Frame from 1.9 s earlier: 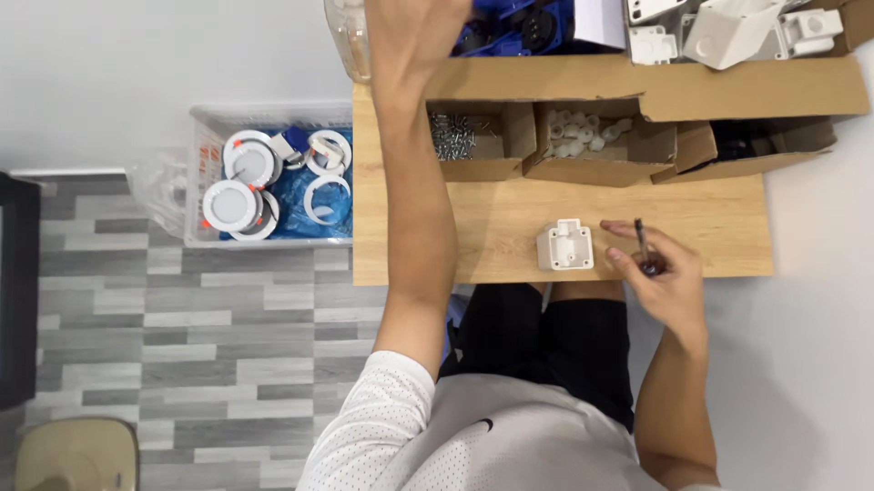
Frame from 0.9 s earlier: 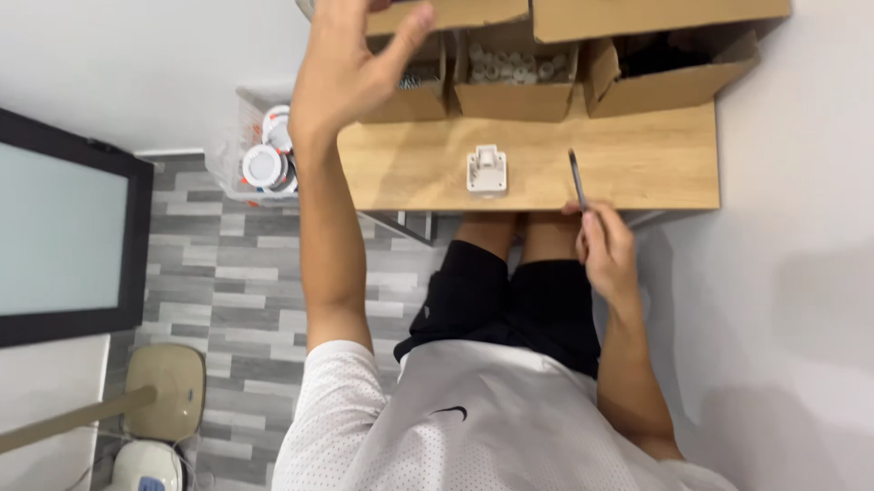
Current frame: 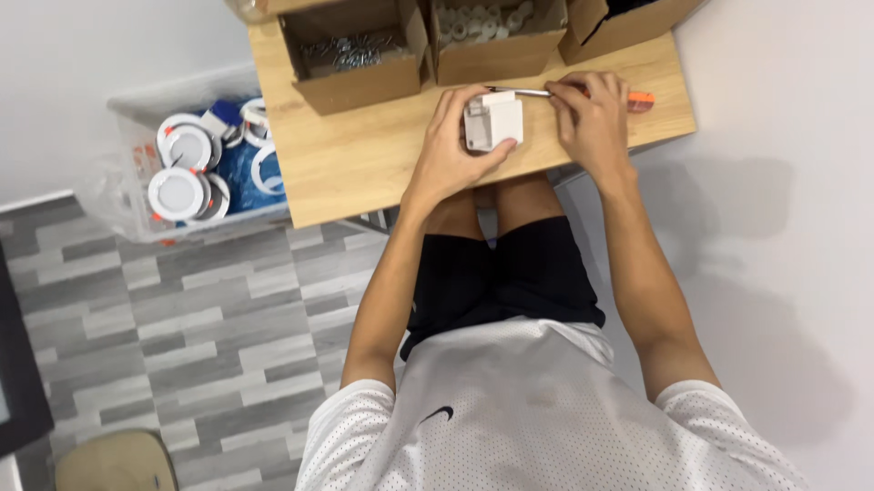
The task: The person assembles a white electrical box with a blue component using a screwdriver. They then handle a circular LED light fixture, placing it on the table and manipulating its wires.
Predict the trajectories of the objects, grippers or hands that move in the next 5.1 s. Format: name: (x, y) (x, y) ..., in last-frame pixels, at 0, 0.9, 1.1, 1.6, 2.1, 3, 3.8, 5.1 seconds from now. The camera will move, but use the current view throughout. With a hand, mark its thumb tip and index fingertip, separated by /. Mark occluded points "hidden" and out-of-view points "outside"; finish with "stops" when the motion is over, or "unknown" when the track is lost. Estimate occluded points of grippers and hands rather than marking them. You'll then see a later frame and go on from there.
white plastic box housing: (493, 121) (491, 125) (500, 112) (497, 106) (498, 117) (494, 131) (488, 130) outside
left hand: (510, 143)/(486, 91) (515, 147)/(487, 114) (513, 145)/(491, 91) (509, 133)/(490, 82) (508, 145)/(492, 99) (504, 146)/(479, 86) (502, 144)/(497, 109) (501, 132)/(487, 96)
right hand: (552, 93)/(549, 80) (519, 130)/(509, 104) (519, 133)/(515, 108) (543, 121)/(535, 91) (528, 120)/(516, 83) (506, 156)/(514, 94) (507, 140)/(503, 91) outside

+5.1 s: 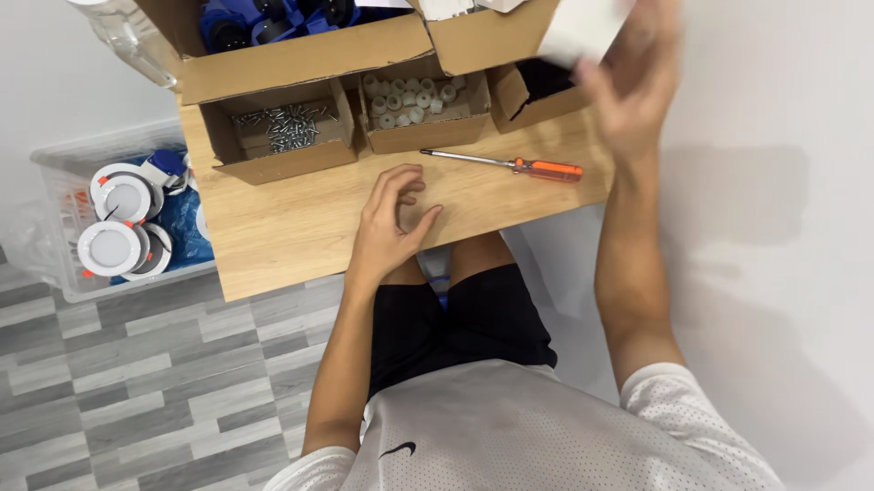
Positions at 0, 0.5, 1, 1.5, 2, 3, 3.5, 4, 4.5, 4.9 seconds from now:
white electrical box with blue cover: (164, 166) (164, 166) hidden hidden hidden (138, 177) (239, 224) (412, 195) (416, 187) (423, 198)
left hand: (439, 208)/(423, 174) (437, 208)/(425, 175) (421, 211)/(410, 192) (242, 275)/(232, 263) unknown

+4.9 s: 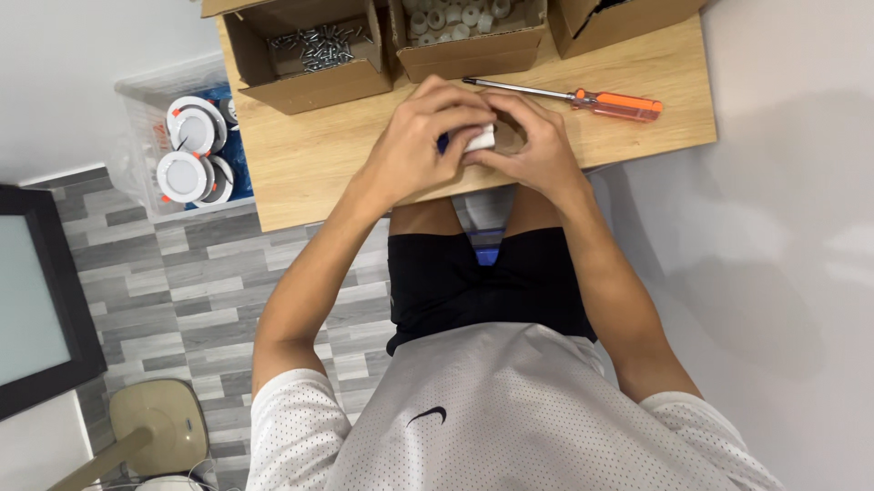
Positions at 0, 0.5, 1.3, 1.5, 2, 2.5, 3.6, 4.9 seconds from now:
orange-handled screwdriver: (571, 97) (571, 97) (571, 97) (571, 97) (571, 97) (571, 97) (595, 119) (597, 200)
white electrical box with blue cover: (470, 138) (479, 139) (472, 143) (482, 141) (468, 141) (461, 138) (452, 127) (438, 162)
left hand: (481, 130)/(494, 119) (477, 142)/(501, 138) (498, 126)/(494, 111) (500, 128)/(478, 117) (484, 123)/(472, 106) (484, 91)/(459, 76) (429, 165)/(471, 131) (455, 180)/(439, 144)
right hand: (465, 153)/(482, 100) (467, 153)/(484, 98) (460, 162)/(478, 103) (465, 156)/(476, 107) (456, 166)/(471, 106) (455, 165)/(474, 108) (618, 126)/(633, 112) (652, 184)/(645, 184)

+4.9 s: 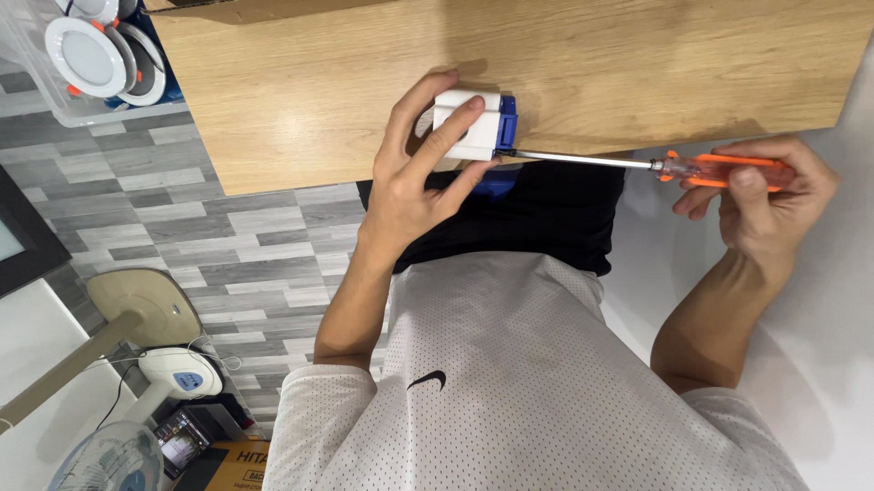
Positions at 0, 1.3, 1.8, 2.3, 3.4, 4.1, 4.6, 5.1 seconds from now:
orange-handled screwdriver: (658, 166) (650, 176) (651, 175) (652, 178) (656, 180) (657, 184) (653, 180) (652, 173)
right hand: (744, 166)/(726, 153) (706, 201)/(703, 155) (683, 200)/(715, 178) (692, 193)/(710, 176) (717, 173)/(708, 163) (725, 180)/(717, 166) (729, 172)/(710, 160) (687, 194)/(716, 194)

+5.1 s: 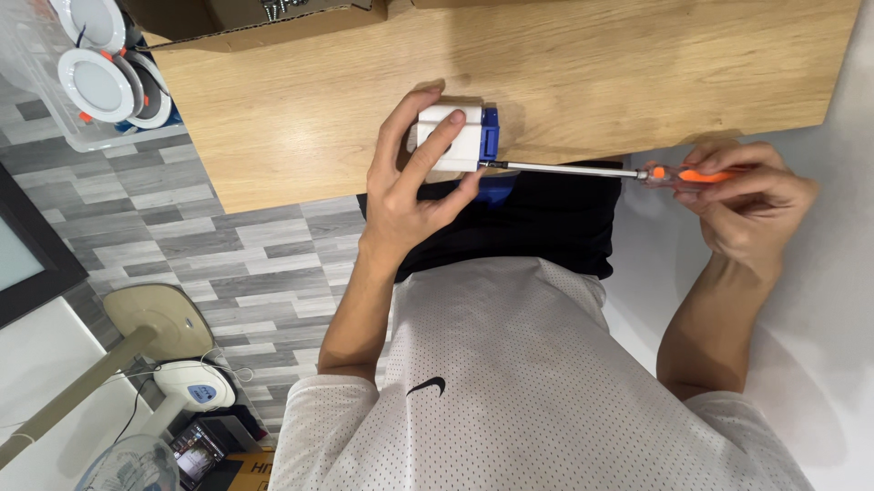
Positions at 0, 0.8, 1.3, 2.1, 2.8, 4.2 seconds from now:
orange-handled screwdriver: (642, 175) (660, 164) (687, 146) (675, 154) (644, 154) (636, 169)
left hand: (479, 159)/(458, 117) (507, 150)/(503, 143) outside (495, 151)/(473, 121) (506, 159)/(483, 127) (506, 157)/(488, 130)
right hand: (677, 193)/(706, 192) (696, 192)/(731, 195) (742, 180)/(764, 165) (776, 161)/(768, 144) (734, 149)/(719, 142) (719, 156)/(678, 152)

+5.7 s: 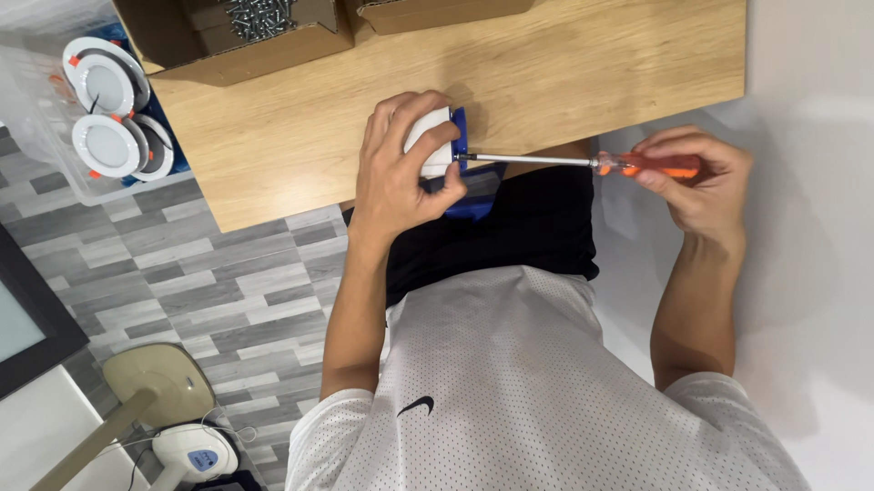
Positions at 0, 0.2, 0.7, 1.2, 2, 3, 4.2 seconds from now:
orange-handled screwdriver: (597, 162) (596, 161) (598, 161) (598, 169) (600, 159) (639, 129) (611, 153)
left hand: (457, 157)/(455, 134) (456, 159)/(457, 135) (457, 161)/(457, 139) (460, 162)/(457, 144) (461, 156)/(454, 140) (252, 10)/(235, 41) (465, 161)/(443, 149)
right hand: (635, 172)/(650, 154) (636, 183)/(653, 149) (640, 180)/(662, 153) (636, 184)/(649, 164) (650, 168)/(659, 159) (679, 168)/(704, 142) (683, 155)/(690, 142)

